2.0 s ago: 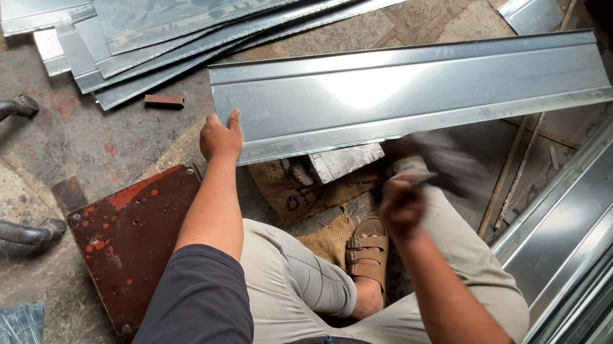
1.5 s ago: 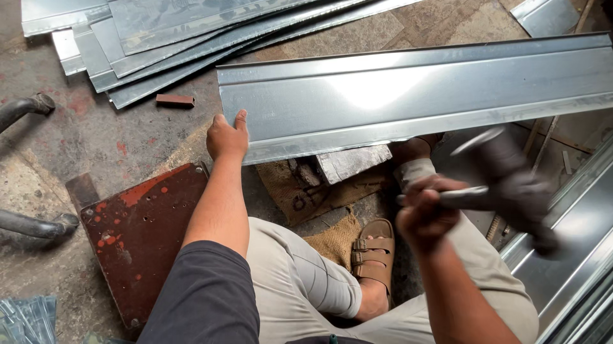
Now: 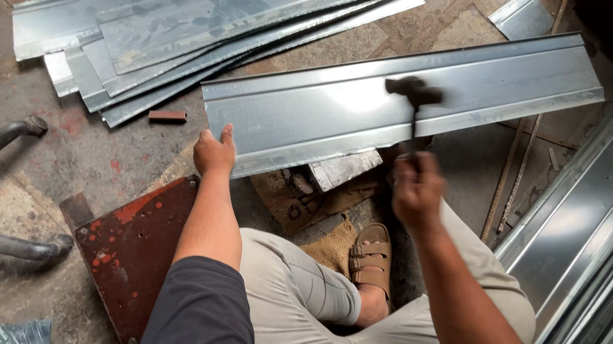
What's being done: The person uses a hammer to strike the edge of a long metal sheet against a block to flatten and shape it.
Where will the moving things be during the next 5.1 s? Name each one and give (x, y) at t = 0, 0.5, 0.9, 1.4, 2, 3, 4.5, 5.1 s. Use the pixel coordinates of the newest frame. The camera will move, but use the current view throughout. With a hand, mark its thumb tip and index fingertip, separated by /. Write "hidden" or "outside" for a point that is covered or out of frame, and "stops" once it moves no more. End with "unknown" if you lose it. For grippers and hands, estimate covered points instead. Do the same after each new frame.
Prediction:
long galvanized metal sheet: (404, 102) (396, 108) (397, 102) (384, 105) (391, 104) (390, 105) (387, 105) (384, 107)
ball-peen hammer: (414, 122) (390, 148) (360, 170) (388, 175) (357, 173) (425, 178) (459, 128) (486, 146)
left hand: (231, 126)/(216, 142) (226, 126)/(210, 139) (222, 124)/(207, 137) (216, 125)/(200, 140) (215, 129)/(199, 145) (210, 128)/(194, 144) (208, 132)/(191, 150) (208, 132)/(192, 151)
right hand: (405, 163)/(404, 164) (387, 176)/(391, 173) (372, 186)/(377, 185) (370, 189)/(374, 189) (368, 189)/(372, 187) (390, 186)/(391, 185) (425, 169)/(424, 170) (430, 174)/(427, 178)

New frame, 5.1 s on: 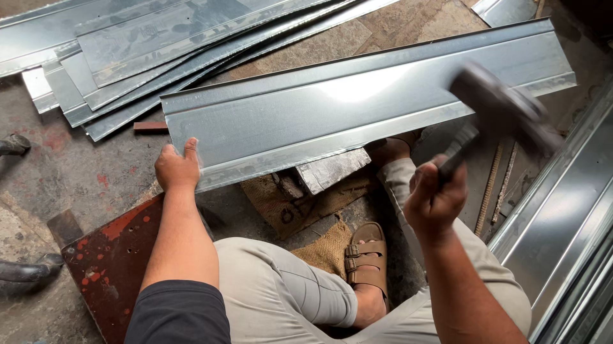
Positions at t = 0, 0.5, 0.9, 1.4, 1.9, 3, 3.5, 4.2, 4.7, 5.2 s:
long galvanized metal sheet: (372, 101) (371, 101) (368, 109) (366, 107) (371, 103) (303, 130) (302, 134) (306, 129) (294, 132) (299, 140)
ball-peen hammer: (471, 136) (450, 123) (387, 143) (389, 146) (367, 163) (384, 231) (388, 225) (387, 220) (398, 217) (541, 221)
left hand: (195, 139)/(181, 159) (195, 139)/(181, 159) (195, 140)/(179, 155) (194, 141)/(179, 158) (196, 138)/(181, 155) (122, 243)/(100, 266) (152, 258)/(127, 282) (227, 133)/(199, 123) (250, 88)/(232, 102) (258, 91)/(242, 110)
right hand: (418, 167)/(416, 171) (419, 166)/(420, 168) (392, 170)/(395, 168) (393, 174)/(395, 173) (368, 187)/(375, 186) (383, 248)/(382, 260) (386, 243)/(386, 255) (384, 238)/(381, 250) (391, 232)/(389, 234) (543, 233)/(502, 222)

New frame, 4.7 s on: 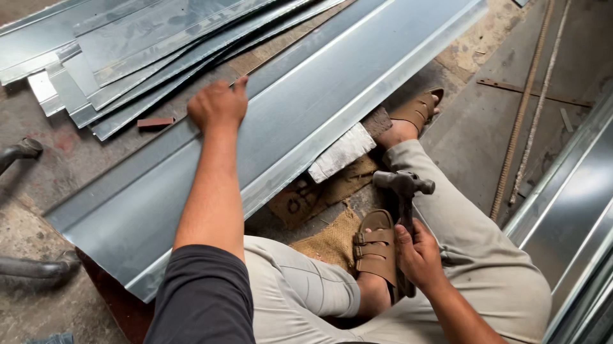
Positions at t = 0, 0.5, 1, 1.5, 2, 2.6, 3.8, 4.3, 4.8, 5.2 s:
long galvanized metal sheet: (292, 124) (297, 132) (302, 125) (293, 132) (294, 132) (301, 134) (295, 140) (291, 142) (286, 146) (279, 149)
ball-peen hammer: (406, 210) (569, 218) (347, 174) (353, 176) (388, 193) (383, 194) (368, 184) (510, 244) (569, 199) (391, 133)
left hand: (242, 80)/(226, 96) (250, 82)/(237, 104) (247, 87)/(234, 106) (241, 93)/(229, 111) (241, 94)/(230, 107) (247, 94)/(235, 110) (247, 104)/(238, 102) (247, 103)/(240, 106) (240, 103)/(234, 109) (235, 105)/(227, 110)
right hand: (399, 227)/(397, 228) (571, 232)/(522, 219) (353, 191)/(359, 187) (352, 185)/(361, 185) (376, 198)/(374, 188) (368, 213)/(362, 207) (364, 202)/(367, 195) (434, 219)/(425, 202) (470, 199)/(453, 184) (387, 166)/(391, 172)

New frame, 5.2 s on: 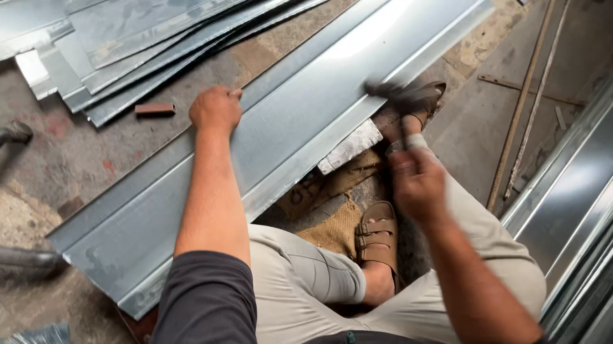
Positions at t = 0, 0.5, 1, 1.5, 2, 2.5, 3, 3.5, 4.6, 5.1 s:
long galvanized metal sheet: (283, 140) (277, 142) (276, 142) (281, 139) (286, 138) (269, 148) (264, 148) (257, 156) (245, 162) (241, 163)
ball-peen hammer: (402, 126) (369, 146) (353, 162) (405, 169) (504, 226) (552, 194) (495, 88) (388, 118) (373, 145) (372, 149)
right hand: (397, 158)/(400, 165) (372, 162)/(379, 166) (369, 173)/(371, 172) (382, 177)/(382, 176) (410, 187)/(405, 177) (478, 205)/(457, 185) (452, 154)/(443, 143) (389, 151)/(390, 155) (375, 162)/(379, 165) (369, 171)/(376, 171)

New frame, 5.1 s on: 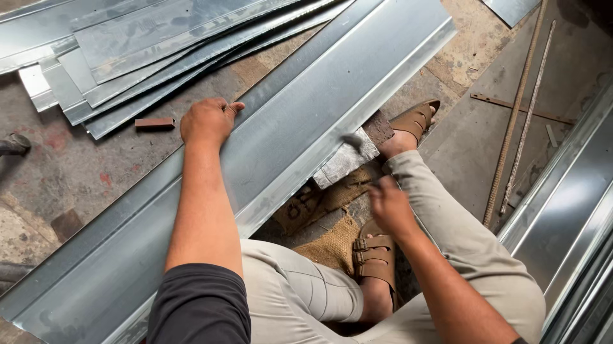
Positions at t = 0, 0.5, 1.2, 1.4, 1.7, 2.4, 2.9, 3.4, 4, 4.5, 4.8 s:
long galvanized metal sheet: (239, 178) (234, 181) (224, 192) (221, 192) (217, 190) (217, 197) (209, 199) (200, 206) (200, 216) (196, 216) (193, 215)
ball-peen hammer: (369, 164) (482, 222) (356, 170) (418, 115) (527, 266) (394, 184) (563, 266) (570, 233) (563, 221) (536, 181) (355, 180)
left hand: (242, 105)/(228, 113) (232, 115)/(225, 114) (231, 112)/(217, 113) (237, 111)/(223, 111) (229, 113)/(214, 120) (240, 113)/(229, 115) (231, 113)/(225, 115) (229, 114)/(213, 126) (240, 107)/(231, 114) (241, 111)/(229, 112) (236, 110)/(230, 112)
right hand: (366, 186)/(373, 186) (391, 189)/(392, 181) (365, 184)/(372, 187) (420, 159)/(413, 175) (428, 209)/(424, 195) (381, 202)/(386, 199) (459, 219)/(448, 199) (527, 233)/(497, 206) (518, 227)/(507, 208) (457, 211)/(444, 202) (363, 202)/(372, 206)

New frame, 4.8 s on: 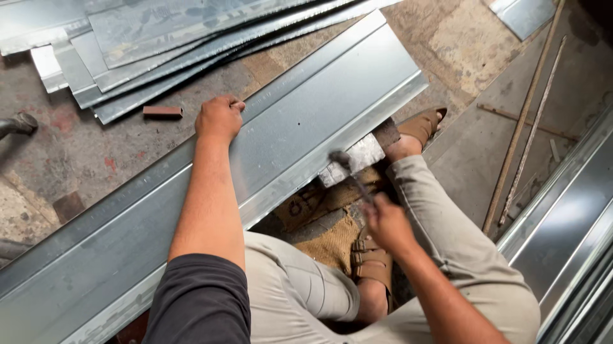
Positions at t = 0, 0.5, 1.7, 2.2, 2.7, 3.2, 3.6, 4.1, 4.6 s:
long galvanized metal sheet: (193, 205) (194, 210) (188, 213) (183, 218) (179, 220) (173, 224) (172, 228) (170, 221) (172, 226)
ball-peen hammer: (357, 182) (448, 226) (393, 192) (534, 257) (596, 248) (570, 200) (375, 167) (356, 183) (403, 189)
left hand: (243, 103)/(237, 106) (253, 100)/(241, 108) (245, 106)/(232, 111) (250, 112)/(238, 105) (240, 113)/(227, 116) (243, 112)/(232, 116) (247, 105)/(234, 107) stops
right hand: (365, 204)/(373, 208) (401, 214)/(399, 202) (379, 196)/(381, 187) (441, 225)/(441, 215) (529, 244)/(513, 221) (495, 215)/(476, 198) (378, 199)/(381, 198) (366, 205)/(367, 206) (381, 202)/(385, 200)

